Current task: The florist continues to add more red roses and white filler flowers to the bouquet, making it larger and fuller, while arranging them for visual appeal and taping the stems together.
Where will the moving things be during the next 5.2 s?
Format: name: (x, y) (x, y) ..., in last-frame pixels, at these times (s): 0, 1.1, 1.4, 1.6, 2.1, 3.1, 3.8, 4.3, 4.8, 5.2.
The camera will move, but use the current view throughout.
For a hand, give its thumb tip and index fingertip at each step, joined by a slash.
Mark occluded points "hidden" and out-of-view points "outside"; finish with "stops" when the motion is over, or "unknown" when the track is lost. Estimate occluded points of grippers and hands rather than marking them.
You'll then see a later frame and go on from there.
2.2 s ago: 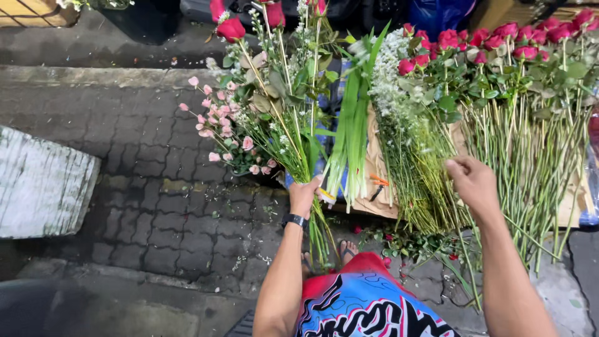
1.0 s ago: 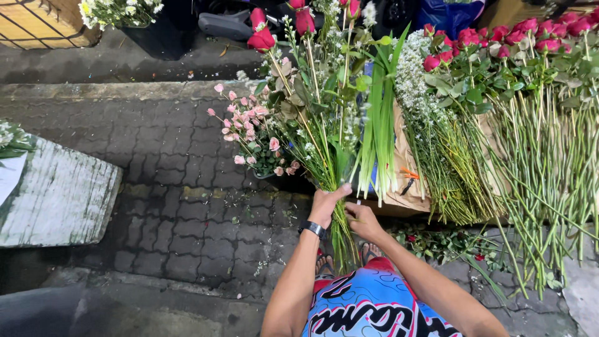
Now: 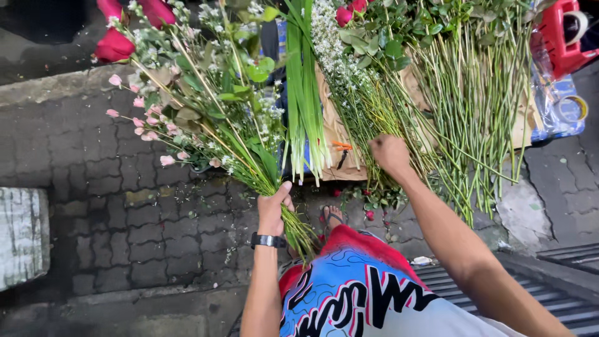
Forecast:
bouquet of red roses and white filler: (220, 108) (228, 112) (234, 109) (239, 107) (225, 111) (239, 108) (239, 97) (252, 90) (255, 79) (270, 85)
white filler flower sprig: hidden (305, 80) (252, 93) (246, 95) hidden hidden hidden hidden hidden hidden
white filler flower sprig: hidden hidden hidden hidden (323, 97) (269, 108) (278, 101) hidden hidden hidden
long-stemmed red rose: hidden hidden hidden hidden hidden hidden hidden hidden (471, 52) (452, 55)
left hand: (291, 189)/(288, 198) (285, 189)/(286, 193) (290, 191)/(289, 192) (296, 189)/(291, 187) (287, 190)/(285, 195) (288, 190)/(289, 189) (293, 184)/(292, 188) (310, 176)/(308, 181) (316, 166)/(314, 176) (320, 165)/(320, 174)
right hand: (365, 150)/(368, 150) (330, 158)/(329, 154) (279, 178)/(281, 173) (274, 186)/(278, 180) (322, 159)/(325, 158) (282, 180)/(283, 181) (292, 174)/(289, 173) (409, 112)/(416, 100) (476, 71)/(478, 71) (459, 100)/(460, 100)

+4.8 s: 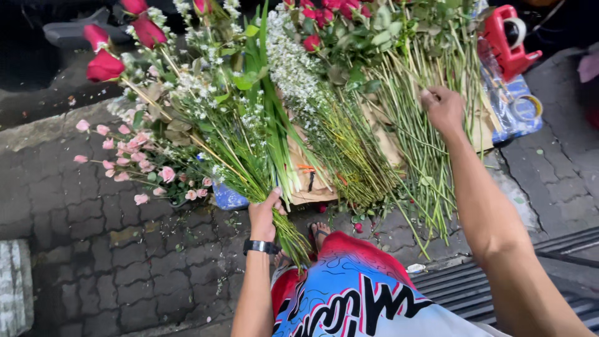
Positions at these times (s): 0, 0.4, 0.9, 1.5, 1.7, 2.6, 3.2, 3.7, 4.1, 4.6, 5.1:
bouquet of red roses and white filler: (208, 117) (223, 121) (216, 135) (184, 148) (169, 159) (158, 176) (171, 157) (160, 153) (154, 165) (178, 147) (183, 153)
long-stemmed red rose: (412, 70) (387, 78) (313, 110) (411, 103) (375, 88) hidden hidden hidden hidden hidden hidden
long green blade leaf: hidden hidden hidden hidden hidden (250, 96) (56, 258) (169, 192) (187, 208) (185, 209) (197, 210)
left hand: (280, 194)/(279, 204) (283, 193)/(284, 202) (276, 203)/(272, 217) (258, 219)/(256, 230) (252, 219)/(254, 234) (244, 226)/(242, 237) (235, 229)/(233, 228) (232, 230)/(233, 227) (231, 230)/(231, 227) (239, 234)/(244, 223) (251, 231)/(249, 228)
right hand: (420, 88)/(422, 86) (401, 120)/(403, 119) (344, 181)/(338, 173) (429, 138)/(424, 136) (382, 123)/(390, 115) (297, 146)/(286, 139) (167, 329)/(172, 320) (137, 215)/(165, 176) (245, 245)/(247, 242) (248, 235)/(259, 238) (242, 265)/(249, 256)

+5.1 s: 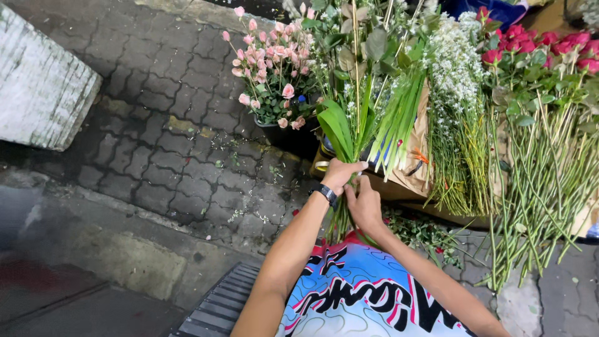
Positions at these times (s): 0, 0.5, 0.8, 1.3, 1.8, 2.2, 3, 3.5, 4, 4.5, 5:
bouquet of red roses and white filler: (365, 73) (350, 74) (351, 66) (346, 56) (352, 56) (381, 70) (381, 84) (375, 79) (397, 66) (387, 52) (387, 52)
long green blade leaf: (337, 126) (337, 129) (335, 133) (339, 130) (350, 128) (361, 127) (351, 131) (348, 131) (365, 120) (366, 113) (364, 114)
long-stemmed red rosebud: hidden hidden hidden (514, 136) (528, 120) (458, 118) (314, 114) (329, 98) (348, 75) (342, 70) (342, 54)
left hand: (371, 170)/(362, 168) (376, 171)/(365, 170) (373, 172)/(366, 175) (370, 165)/(369, 174) (381, 158)/(381, 167) (395, 166)/(386, 163) (377, 180)/(373, 173) (380, 178)/(371, 174) (394, 166)/(384, 171) (402, 151)/(394, 154) (400, 150)/(381, 156)
right hand: (345, 193)/(352, 190) (367, 200)/(362, 200) (481, 192)/(475, 192) (512, 164)/(508, 167) (513, 159)/(508, 156) (508, 144)/(506, 147) (377, 194)/(377, 189) (370, 196)/(371, 194) (379, 190)/(376, 188) (384, 176)/(384, 174) (380, 164)/(374, 164)

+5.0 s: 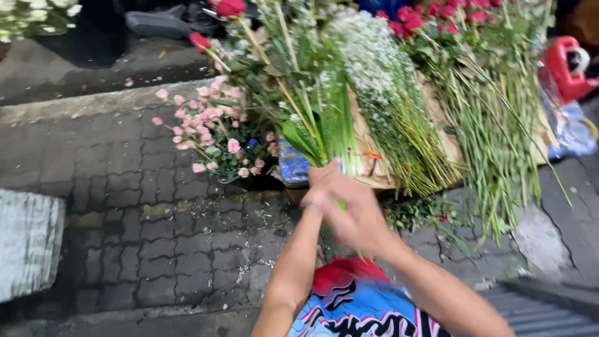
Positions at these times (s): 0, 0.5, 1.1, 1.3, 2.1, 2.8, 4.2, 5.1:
bouquet of red roses and white filler: (290, 80) (271, 83) (269, 78) (268, 72) (267, 43) outside (296, 34) (336, 73)
long green blade leaf: (299, 139) (285, 140) (279, 141) (275, 129) (285, 114) (220, 45) (250, 73) (282, 121)
long-stemmed red rosebud: (253, 98) (222, 88) (211, 73) (205, 76) (226, 72) hidden hidden hidden
left hand: (345, 157)/(333, 167) (327, 164)/(323, 165) (317, 162)/(307, 161) (321, 148)/(313, 149) (337, 132)/(333, 139) (250, 108)/(245, 100) (259, 121)/(254, 118) (290, 171)/(273, 164)
right hand: (308, 204)/(306, 204) (330, 232)/(333, 191) (336, 202)/(335, 192) (339, 178)/(338, 172) (340, 163)/(336, 164) (282, 121)/(290, 117) (264, 154)/(278, 147) (227, 220)/(235, 217)

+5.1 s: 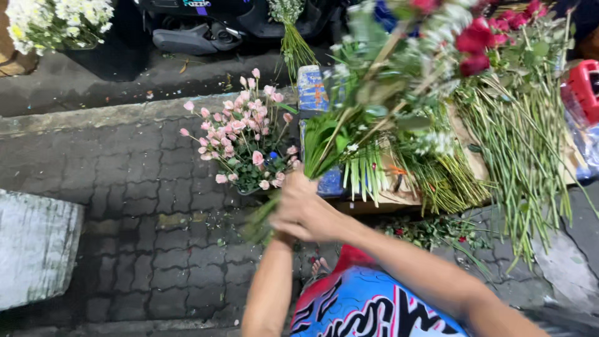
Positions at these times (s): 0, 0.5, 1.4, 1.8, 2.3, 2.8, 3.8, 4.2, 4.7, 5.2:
bouquet of red roses and white filler: (374, 98) (311, 86) (318, 109) (299, 106) (281, 119) (272, 143) (267, 161) (277, 153) (265, 153) (275, 146)
long green blade leaf: (318, 140) (316, 152) (341, 160) (331, 168) (325, 188) (310, 201) (314, 222) (319, 214) (304, 217) (311, 207)
long-stemmed red rosebud: hidden (264, 101) (285, 132) (277, 134) (268, 149) (262, 162) (249, 193) (260, 180) (257, 176) (254, 173)
small yellow-core tape roll: hidden hidden (388, 165) (377, 173) (364, 183) (351, 193) (359, 213) (364, 207) (350, 209) (360, 201)
long-stemmed red rose: hidden hidden hidden hidden hidden (512, 111) (514, 111) (487, 113) (473, 130) (473, 130)
long-stemmed red rose: hidden hidden hidden hidden hidden hidden hidden hidden (526, 105) (527, 85)
left hand: (323, 189)/(306, 181) (353, 176)/(348, 180) (389, 163)/(384, 166) (375, 169)/(375, 175) (374, 195)/(369, 199) (358, 203)/(357, 207) (359, 220)/(363, 233) (363, 216)/(367, 227) (350, 217)/(354, 232) (356, 212)/(360, 223)
right hand: (272, 233)/(277, 230) (376, 220)/(373, 216) (396, 201)/(394, 200) (390, 206)/(389, 206) (462, 140)/(459, 146) (506, 114)/(507, 117) (517, 128)/(518, 126) (491, 125)/(491, 121) (520, 120)/(524, 130) (521, 103)/(515, 98)

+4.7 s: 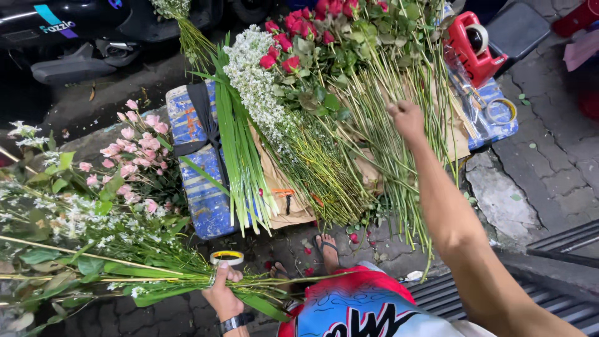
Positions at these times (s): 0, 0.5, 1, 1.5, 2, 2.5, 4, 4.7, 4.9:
bouquet of red roses and white filler: (89, 243) (106, 226) (101, 225) (113, 192) (94, 158) (81, 149) (134, 167) (82, 215) (77, 217)
long green blade leaf: (164, 292) (175, 274) (173, 272) (175, 247) (149, 226) (129, 213) (166, 243) (140, 276) (134, 280)
long-stemmed red rosebud: (79, 278) (77, 273) (73, 269) (85, 233) (50, 206) (8, 175) (76, 209) (35, 261) (19, 265)
small yellow-core tape roll: (226, 257) (239, 243) (238, 241) (232, 233) (220, 220) hidden hidden hidden hidden
long-stemmed red rose: (388, 94) (373, 79) (367, 82) (387, 45) (256, 70) (195, 91) (204, 149) hidden hidden
left hand: (228, 266)/(232, 283) (236, 256)/(241, 268) (235, 254)/(239, 267) (236, 238)/(236, 236) (221, 227)/(214, 221) (199, 229)/(187, 216) (209, 246)/(200, 234) (201, 268)/(198, 265) (195, 268)/(193, 266)
right hand: (388, 110)/(392, 122) (372, 100)/(365, 95) (377, 115)/(374, 116) (390, 43)/(382, 31) (248, 96)/(242, 76) (198, 115)/(197, 112) (203, 249)/(210, 251) (281, 140)/(298, 121) (260, 209)/(271, 204)

